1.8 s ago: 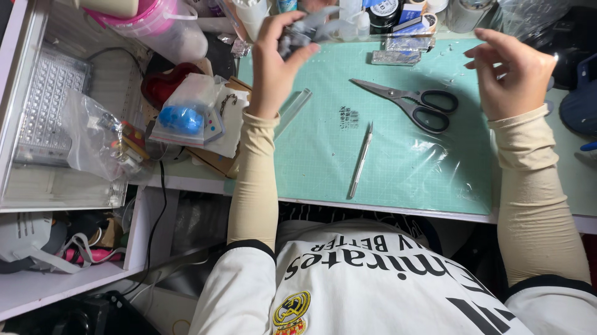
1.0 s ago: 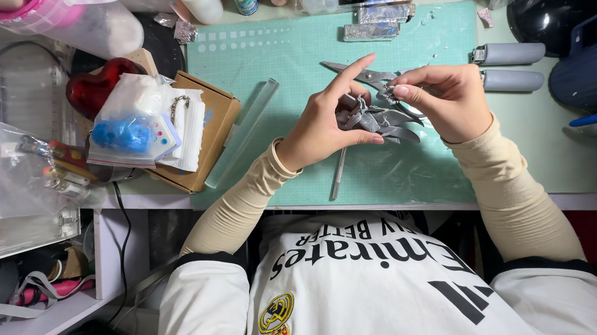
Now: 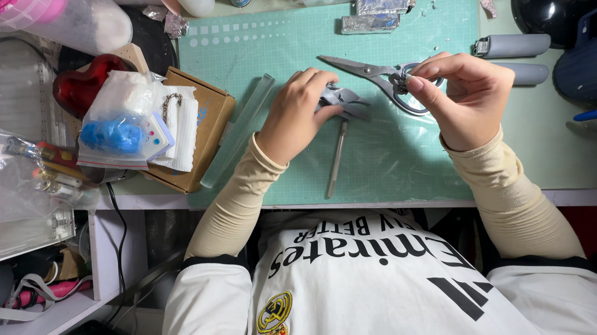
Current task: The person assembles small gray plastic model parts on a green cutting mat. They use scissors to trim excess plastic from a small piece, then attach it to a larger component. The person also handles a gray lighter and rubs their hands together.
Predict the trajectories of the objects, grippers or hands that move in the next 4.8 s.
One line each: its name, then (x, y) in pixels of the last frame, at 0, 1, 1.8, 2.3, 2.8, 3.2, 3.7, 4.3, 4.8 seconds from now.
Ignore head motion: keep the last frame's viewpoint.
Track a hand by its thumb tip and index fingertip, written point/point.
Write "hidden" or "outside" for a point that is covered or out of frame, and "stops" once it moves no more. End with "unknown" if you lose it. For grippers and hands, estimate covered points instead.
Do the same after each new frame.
large gray model part cluster: (338, 99) (309, 94) stops
small gray model piece: (401, 80) (379, 95) (384, 110) (385, 108) (380, 108) (380, 115) (385, 104) (384, 110) (386, 116)
left hand: (343, 111)/(339, 81) (368, 108)/(371, 106) (373, 115)/(377, 119) (370, 120)/(377, 122) (374, 121)/(372, 117) (374, 119)/(370, 115) (383, 116)/(378, 109) (381, 122)/(372, 114) (376, 122)/(374, 114)
right hand: (409, 81)/(417, 83) (391, 94)/(397, 94) (395, 106)/(392, 107) (395, 102)/(395, 105) (385, 106)/(387, 94) (392, 102)/(388, 104) (398, 97)/(396, 101) (391, 104)/(394, 105) (395, 100)/(385, 113)

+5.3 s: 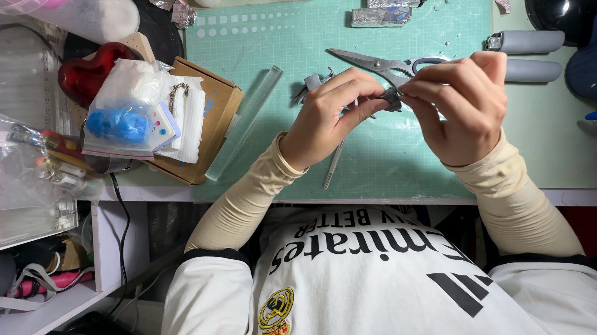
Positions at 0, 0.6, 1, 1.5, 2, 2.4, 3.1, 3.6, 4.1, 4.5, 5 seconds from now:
small gray model piece: (392, 99) (389, 99) (389, 102) (387, 97) (389, 100) (388, 103) (382, 103) (365, 86) (342, 83) stops
left hand: (382, 109)/(384, 96) (383, 109)/(384, 93) (385, 109)/(387, 92) (381, 105)/(384, 89) (382, 107)/(389, 92) (382, 108)/(390, 91) (378, 106)/(380, 100) (364, 89)/(362, 79) (339, 85)/(339, 76) stops
right hand: (402, 91)/(409, 86) (398, 94)/(399, 91) (397, 96)/(403, 92) (402, 89)/(407, 85) (397, 96)/(401, 90) (397, 96)/(402, 92) (395, 95)/(400, 90) (445, 68)/(451, 70) (474, 49)/(477, 42) (471, 45)/(478, 41) (502, 48)/(476, 45)

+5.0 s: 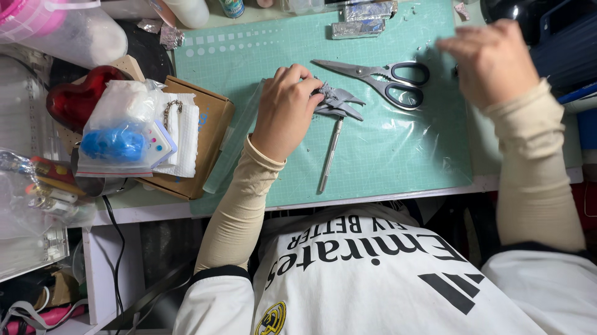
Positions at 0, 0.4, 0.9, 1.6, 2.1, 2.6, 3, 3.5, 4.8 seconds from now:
right hand: (468, 52)/(445, 51) (449, 72)/(428, 57) (465, 53)/(442, 45) (438, 33)/(427, 8) (422, 46)/(404, 16) (456, 46)/(420, 28) (450, 65)/(417, 40) (457, 54)/(428, 32) (458, 52)/(425, 35)

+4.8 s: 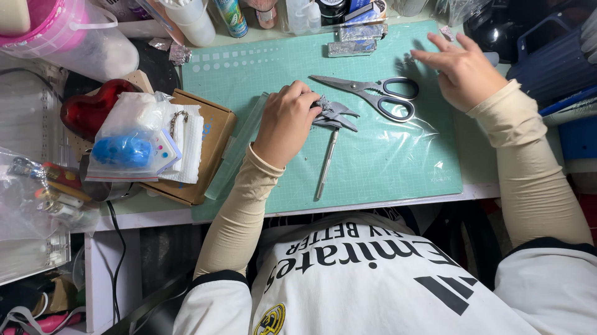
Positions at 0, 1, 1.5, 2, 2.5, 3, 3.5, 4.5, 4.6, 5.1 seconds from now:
right hand: (446, 68)/(415, 53) (445, 70)/(422, 42) (423, 81)/(403, 50) (428, 76)/(400, 46) (425, 79)/(387, 60) (433, 82)/(398, 56) (436, 107)/(389, 95) (439, 57)/(440, 12) (428, 54)/(431, 21) (427, 46)/(429, 40)

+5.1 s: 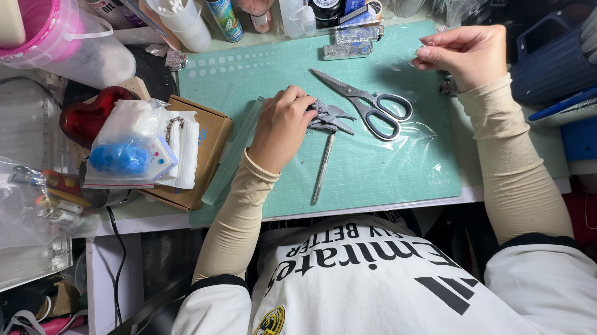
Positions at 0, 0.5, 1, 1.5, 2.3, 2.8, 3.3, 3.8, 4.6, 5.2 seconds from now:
right hand: (424, 47)/(426, 41) (435, 35)/(427, 33) (421, 47)/(422, 45) (425, 56)/(426, 52) (420, 47)/(420, 42) (421, 55)/(429, 50) (421, 51)/(422, 48) (437, 62)/(431, 67) (426, 58)/(413, 62) (431, 36)/(413, 36)

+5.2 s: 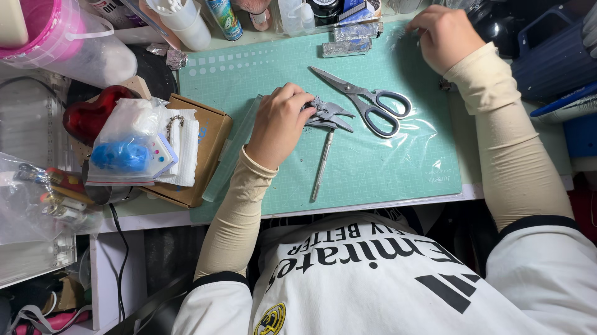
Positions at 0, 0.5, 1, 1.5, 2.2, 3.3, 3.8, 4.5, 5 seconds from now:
large gray model part cluster: (325, 115) (325, 115) (325, 115) (329, 111) (332, 112) (261, 88) (244, 86) (221, 99) (189, 98)
silver craft knife: (323, 166) (323, 166) (323, 166) (323, 166) (323, 166) (323, 166) (323, 166) (323, 166) (271, 95)
left hand: (315, 113)/(312, 101) (314, 111)/(312, 103) (309, 111)/(303, 101) (333, 122)/(321, 89) (328, 119)/(331, 102) (242, 56)/(265, 59) (222, 57)/(246, 42) (201, 66)/(208, 70) (165, 80)/(135, 41)
right hand: (432, 33)/(413, 32) (435, 29)/(419, 26) (383, 56)/(390, 53) (350, 91)/(348, 83) (347, 163)/(329, 160) (418, 29)/(419, 27) (420, 21)/(420, 18) (346, 156)/(331, 147) (296, 85)/(297, 82)

